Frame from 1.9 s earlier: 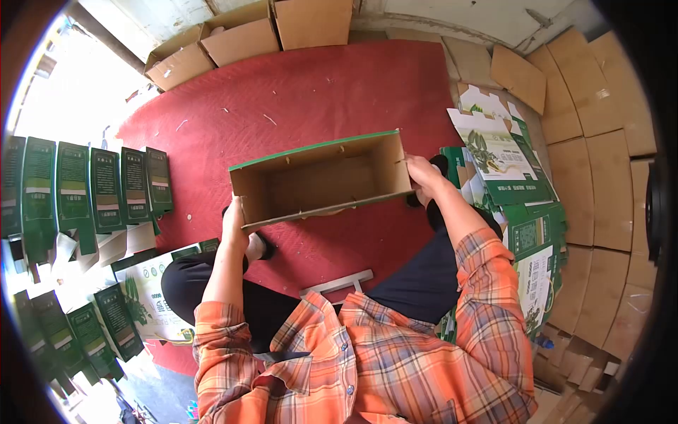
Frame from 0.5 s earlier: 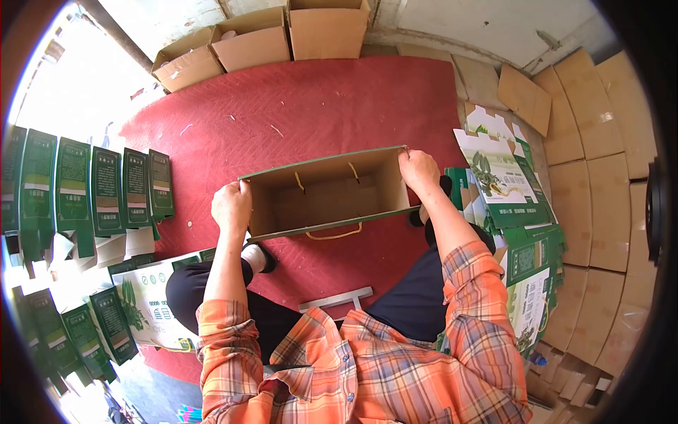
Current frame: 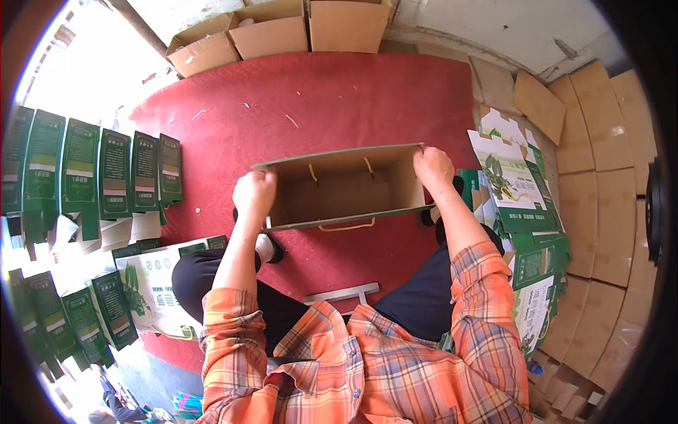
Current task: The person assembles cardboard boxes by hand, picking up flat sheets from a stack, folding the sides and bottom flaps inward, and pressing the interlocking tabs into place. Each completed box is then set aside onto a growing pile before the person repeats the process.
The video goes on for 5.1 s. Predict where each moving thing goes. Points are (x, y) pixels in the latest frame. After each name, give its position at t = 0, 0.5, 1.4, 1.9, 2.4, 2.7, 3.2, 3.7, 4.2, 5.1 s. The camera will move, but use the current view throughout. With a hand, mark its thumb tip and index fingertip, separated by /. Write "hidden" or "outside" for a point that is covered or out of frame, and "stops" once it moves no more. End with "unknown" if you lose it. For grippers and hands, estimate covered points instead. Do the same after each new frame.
green and white gift box with yellow handles: (341, 189) (343, 188) (339, 188) (339, 188) (340, 187) (340, 187) (337, 189) (339, 189) (336, 183) (71, 277)
left hand: (269, 165)/(266, 180) (287, 178)/(275, 168) (292, 216)/(282, 184) (306, 207)/(301, 178) (314, 220)/(314, 185) (315, 218)/(314, 185) (314, 217)/(310, 183) (316, 220)/(313, 180) (316, 214)/(316, 179) (128, 360)/(115, 342)
right hand: (418, 143)/(422, 153) (415, 144)/(422, 158) (393, 161)/(398, 162) (388, 180)/(392, 167) (378, 211)/(372, 177) (377, 204)/(373, 179) (377, 205)/(373, 174) (374, 208)/(372, 168) (383, 206)/(372, 162) (438, 138)/(434, 123)

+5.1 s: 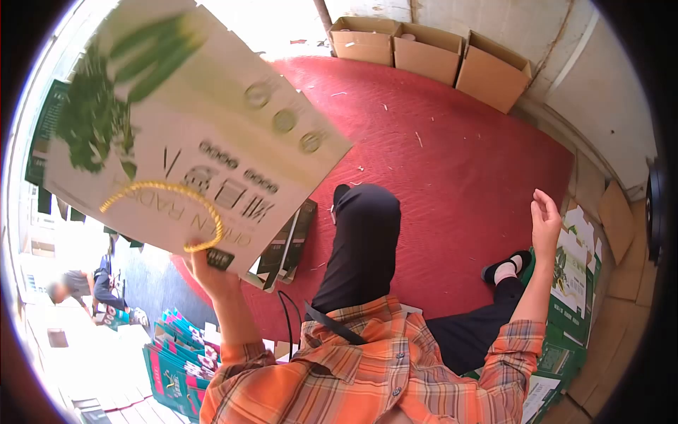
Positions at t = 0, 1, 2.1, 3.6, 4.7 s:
green and white gift box with yellow handles: (185, 143) (219, 224) (227, 213) stops
green and white box sheet with yellow handles: (570, 284) (570, 284) (571, 285) (525, 134) (464, 204)
left hand: (196, 239)/(191, 218) (194, 252)/(202, 243) (358, 164)/(362, 144) (405, 139)/(385, 87) (434, 217)/(428, 213)
right hand: (535, 200)/(537, 188) (555, 247)/(557, 236) (541, 314)/(548, 312) (621, 257)/(620, 246) (506, 214)/(555, 206)

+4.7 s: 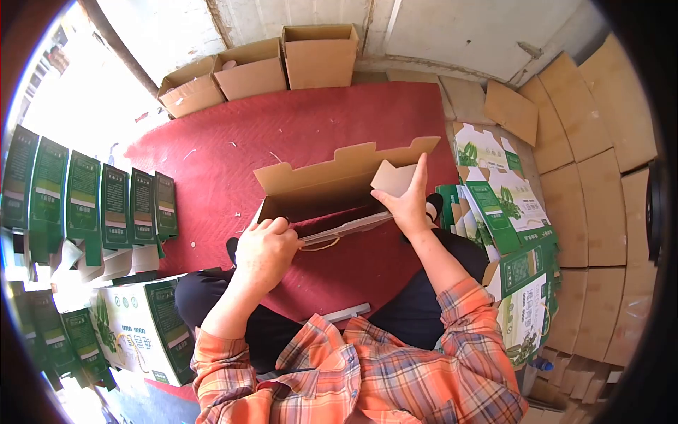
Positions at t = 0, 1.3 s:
left hand: (297, 241)/(289, 242) (271, 232)/(261, 217)
right hand: (376, 189)/(426, 150) (422, 198)/(420, 161)

